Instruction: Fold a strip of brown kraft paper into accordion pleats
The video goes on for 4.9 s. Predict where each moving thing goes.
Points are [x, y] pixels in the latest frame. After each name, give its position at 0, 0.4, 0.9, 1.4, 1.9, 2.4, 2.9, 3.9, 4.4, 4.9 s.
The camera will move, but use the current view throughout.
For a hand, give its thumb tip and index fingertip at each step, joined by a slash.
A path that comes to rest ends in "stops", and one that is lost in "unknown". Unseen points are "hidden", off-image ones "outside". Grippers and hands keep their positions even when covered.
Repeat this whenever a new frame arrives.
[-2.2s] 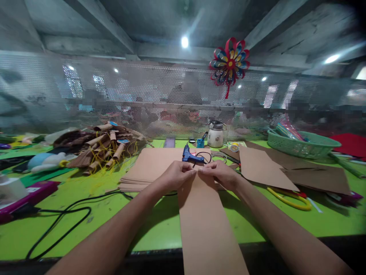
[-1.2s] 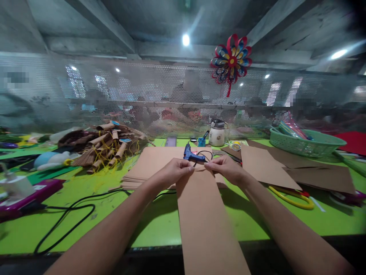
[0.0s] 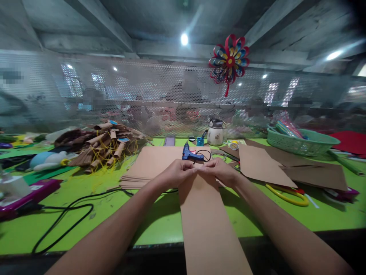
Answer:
long brown kraft paper strip: [208, 222] [209, 221] [214, 219] [214, 217] [206, 218] stops
right hand: [200, 170]/[200, 175] [200, 169]/[202, 173] [202, 167]/[203, 171] [205, 163]/[204, 166] [202, 169]/[197, 167] [201, 169]/[195, 168] [201, 171]/[195, 169] [200, 171]/[212, 178] [200, 172]/[207, 180] [200, 173]/[202, 176]

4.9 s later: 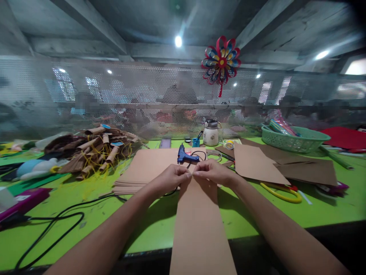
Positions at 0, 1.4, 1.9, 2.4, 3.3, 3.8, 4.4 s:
long brown kraft paper strip: [200, 223] [199, 226] [198, 225] [195, 228] [194, 229] [195, 224] [192, 224]
left hand: [195, 175]/[186, 184] [191, 176]/[184, 182] [189, 175]/[184, 177] [193, 178]/[184, 186] [190, 179]/[180, 186] [189, 174]/[181, 181] [184, 173]/[178, 182]
right hand: [193, 175]/[196, 178] [193, 178]/[195, 181] [198, 177]/[201, 179] [195, 182]/[196, 183] [196, 176]/[205, 183] [197, 173]/[206, 181] [203, 174]/[195, 173]

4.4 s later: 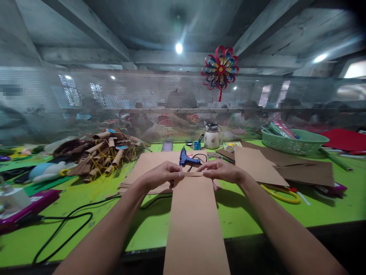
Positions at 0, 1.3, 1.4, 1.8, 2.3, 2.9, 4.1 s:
long brown kraft paper strip: [194, 222] [201, 211] [201, 211] [199, 214] [201, 215] [198, 217] [194, 219]
left hand: [187, 174]/[180, 183] [185, 168]/[185, 172] [185, 169]/[185, 172] [190, 175]/[192, 176] [190, 170]/[188, 173] [187, 168]/[183, 172] [191, 173]/[185, 178]
right hand: [204, 175]/[197, 174] [207, 162]/[200, 154] [206, 168]/[199, 160] [204, 174]/[199, 167] [205, 165]/[200, 166] [200, 168]/[202, 169] [199, 172]/[208, 181]

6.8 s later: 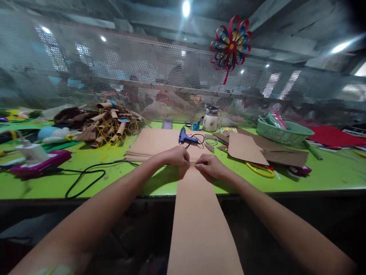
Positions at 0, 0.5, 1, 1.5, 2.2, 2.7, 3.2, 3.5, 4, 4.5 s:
long brown kraft paper strip: [200, 218] [202, 224] [200, 226] [200, 229] [199, 231] [199, 231] [196, 214] [195, 211] [195, 209] [196, 206]
right hand: [197, 165]/[195, 167] [196, 168]/[195, 170] [196, 168]/[196, 169] [197, 168]/[198, 170] [206, 171]/[206, 173] [206, 172]/[206, 175] [207, 169]/[202, 169] [209, 169]/[203, 158] [202, 163]/[203, 168] [205, 165]/[205, 168]

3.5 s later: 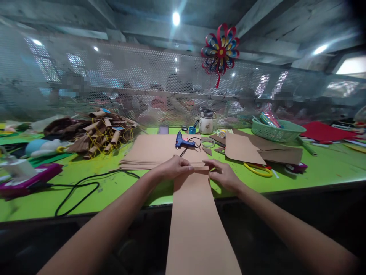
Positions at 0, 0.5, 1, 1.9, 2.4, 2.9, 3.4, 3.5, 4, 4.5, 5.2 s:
long brown kraft paper strip: [196, 220] [196, 217] [197, 214] [197, 216] [198, 214] [198, 217] [194, 217] [196, 217] [198, 217] [197, 212] [207, 209]
left hand: [198, 170]/[186, 176] [197, 168]/[194, 174] [194, 171]/[194, 175] [194, 171]/[194, 176] [190, 168]/[191, 173] [192, 169]/[190, 175] [192, 169]/[187, 175] [191, 169]/[186, 175] [189, 171]/[183, 174] [189, 168]/[181, 173] [188, 163]/[182, 169]
right hand: [207, 174]/[201, 163] [200, 168]/[201, 173] [203, 170]/[203, 173] [202, 173]/[200, 173] [201, 169]/[201, 173] [200, 170]/[199, 173] [201, 170]/[200, 174] [201, 170]/[202, 175] [202, 166]/[205, 171] [204, 163]/[206, 169] [207, 163]/[196, 148]

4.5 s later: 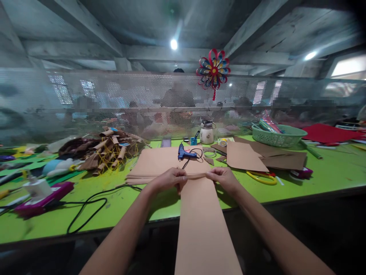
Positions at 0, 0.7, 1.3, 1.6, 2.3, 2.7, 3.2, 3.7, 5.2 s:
long brown kraft paper strip: [202, 224] [211, 220] [218, 226] [202, 229] [185, 232] [203, 228] [205, 248] [202, 239] [197, 231]
left hand: [192, 178]/[185, 184] [190, 174]/[185, 180] [193, 176]/[192, 183] [195, 176]/[198, 175] [189, 167]/[188, 166] [189, 167]/[185, 169] [190, 188]/[191, 188] [190, 188]/[191, 190] [198, 180]/[185, 187]
right hand: [206, 174]/[209, 179] [207, 173]/[197, 159] [201, 176]/[191, 172] [199, 167]/[198, 168] [192, 170]/[192, 169] [196, 166]/[198, 168] [203, 186]/[203, 188] [203, 188]/[204, 189] [205, 187]/[208, 193]

